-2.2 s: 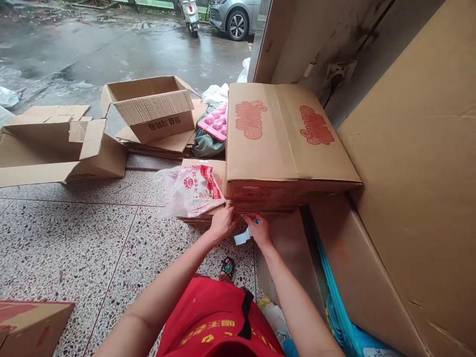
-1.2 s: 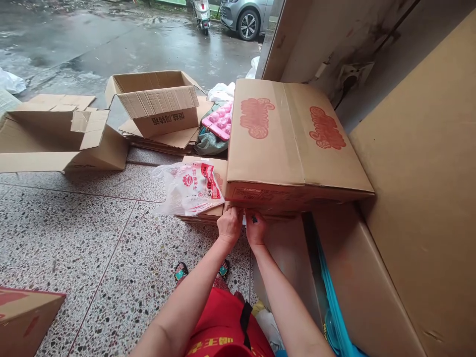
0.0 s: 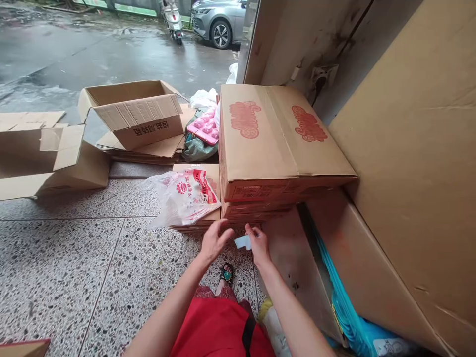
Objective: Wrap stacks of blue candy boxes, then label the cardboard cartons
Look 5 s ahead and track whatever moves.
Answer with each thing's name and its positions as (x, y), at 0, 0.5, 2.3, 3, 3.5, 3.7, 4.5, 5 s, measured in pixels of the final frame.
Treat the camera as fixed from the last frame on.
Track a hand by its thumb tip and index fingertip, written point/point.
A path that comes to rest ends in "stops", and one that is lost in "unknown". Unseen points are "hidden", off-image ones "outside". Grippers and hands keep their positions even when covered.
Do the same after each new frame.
blue label roll with backing strip: (245, 241) (229, 244) (216, 232) (217, 234) stops
left hand: (230, 229)/(228, 222) (226, 239)/(222, 244) unknown
right hand: (248, 223)/(248, 234) (235, 229)/(232, 235) (220, 234)/(220, 229) (220, 235)/(220, 228) (220, 236)/(221, 230) (220, 236)/(221, 233) stops

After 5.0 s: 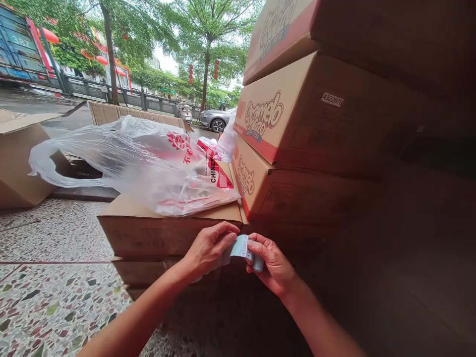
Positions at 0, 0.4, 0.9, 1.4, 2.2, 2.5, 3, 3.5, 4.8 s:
blue label roll with backing strip: (247, 251) (248, 249) (248, 252) (245, 264) (255, 278) (257, 277) (258, 264) (259, 259) (264, 265)
small white number sticker: hidden hidden hidden (242, 256) (238, 250) (241, 247) (251, 233) (244, 230) (249, 236)
left hand: (236, 234)/(239, 236) (238, 236)/(241, 238) (239, 238)/(243, 240) (244, 244)/(243, 249) (242, 237)/(243, 250) (237, 230)/(240, 228) (249, 236)/(245, 240) (240, 232)/(236, 238) (245, 237)/(240, 243)
right hand: (247, 241)/(248, 246) (249, 240)/(249, 245) (251, 243)/(251, 249) (244, 246)/(245, 254) (240, 246)/(240, 251) (243, 245)/(244, 248) (252, 234)/(253, 237) (273, 221)/(246, 236) (252, 235)/(253, 240)

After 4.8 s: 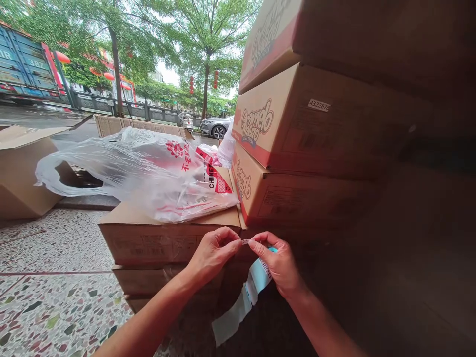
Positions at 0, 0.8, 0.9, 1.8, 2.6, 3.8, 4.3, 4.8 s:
blue label roll with backing strip: (262, 271) (290, 238) (294, 228) (297, 218) (264, 248) (226, 237) (215, 258) (220, 254)
white plastic bag with red print: (151, 176) (151, 176) (151, 176) (151, 176) (151, 176) (190, 199) (170, 202) (171, 201)
small white number sticker: (245, 241) (281, 209) (289, 199) (289, 187) (284, 191) hidden hidden hidden
left hand: (243, 242)/(238, 248) (266, 209)/(265, 215) (270, 200)/(269, 204) (266, 188)/(255, 196) (148, 233)/(126, 229) (157, 167)/(163, 163) unknown
right hand: (250, 240)/(251, 245) (284, 209)/(279, 215) (288, 201)/(284, 205) (298, 188)/(298, 200) (251, 222)/(255, 227) (231, 185)/(237, 187) (224, 205)/(231, 202) (224, 208)/(232, 199)

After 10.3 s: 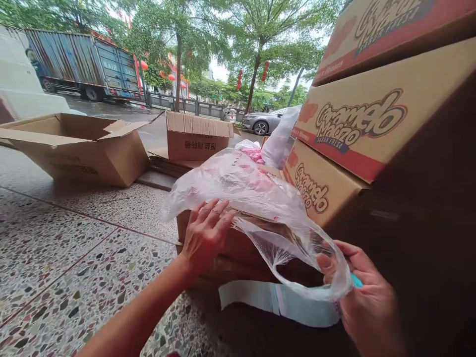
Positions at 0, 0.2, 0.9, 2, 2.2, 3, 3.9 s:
blue label roll with backing strip: (331, 297) (323, 330) (328, 333) (325, 335) (322, 319) (340, 325) (315, 327)
white plastic bag with red print: (249, 198) (247, 201) (236, 194) stops
left hand: (226, 224)/(235, 215) (237, 289)/(251, 286) (318, 316)/(308, 330) (297, 334)/(299, 330) (292, 308)/(296, 310) (265, 295)/(269, 297) (303, 313)/(298, 312)
right hand: (316, 258)/(321, 245) (305, 291)/(308, 291) (325, 297)/(325, 304) outside outside (346, 309)/(346, 306) (319, 307)/(310, 300)

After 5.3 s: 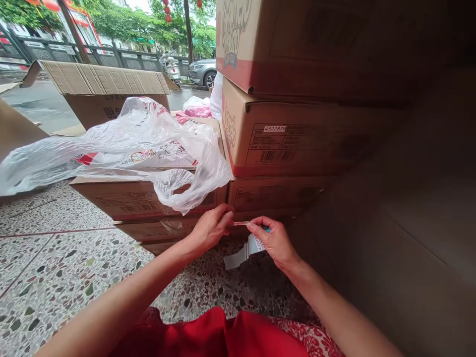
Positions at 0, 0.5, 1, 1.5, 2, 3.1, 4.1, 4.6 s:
blue label roll with backing strip: (256, 242) (261, 219) (259, 205) (261, 207) (272, 219) (271, 229) (268, 232) (269, 239)
small white number sticker: (241, 223) (253, 202) (252, 190) stops
small white number sticker: hidden hidden hidden hidden hidden hidden (264, 225) (257, 217)
left hand: (237, 213)/(237, 216) (245, 202)/(243, 207) (245, 190)/(243, 194) (246, 190)/(235, 197) (261, 208)/(266, 216) (268, 228)/(267, 232) (263, 225)/(263, 230) (264, 228)/(263, 221)
right hand: (248, 223)/(250, 229) (258, 202)/(258, 207) (259, 190)/(257, 195) (260, 189)/(264, 194) (277, 194)/(271, 206) (270, 211)/(269, 215) (268, 215)/(267, 219) (266, 215)/(263, 223)

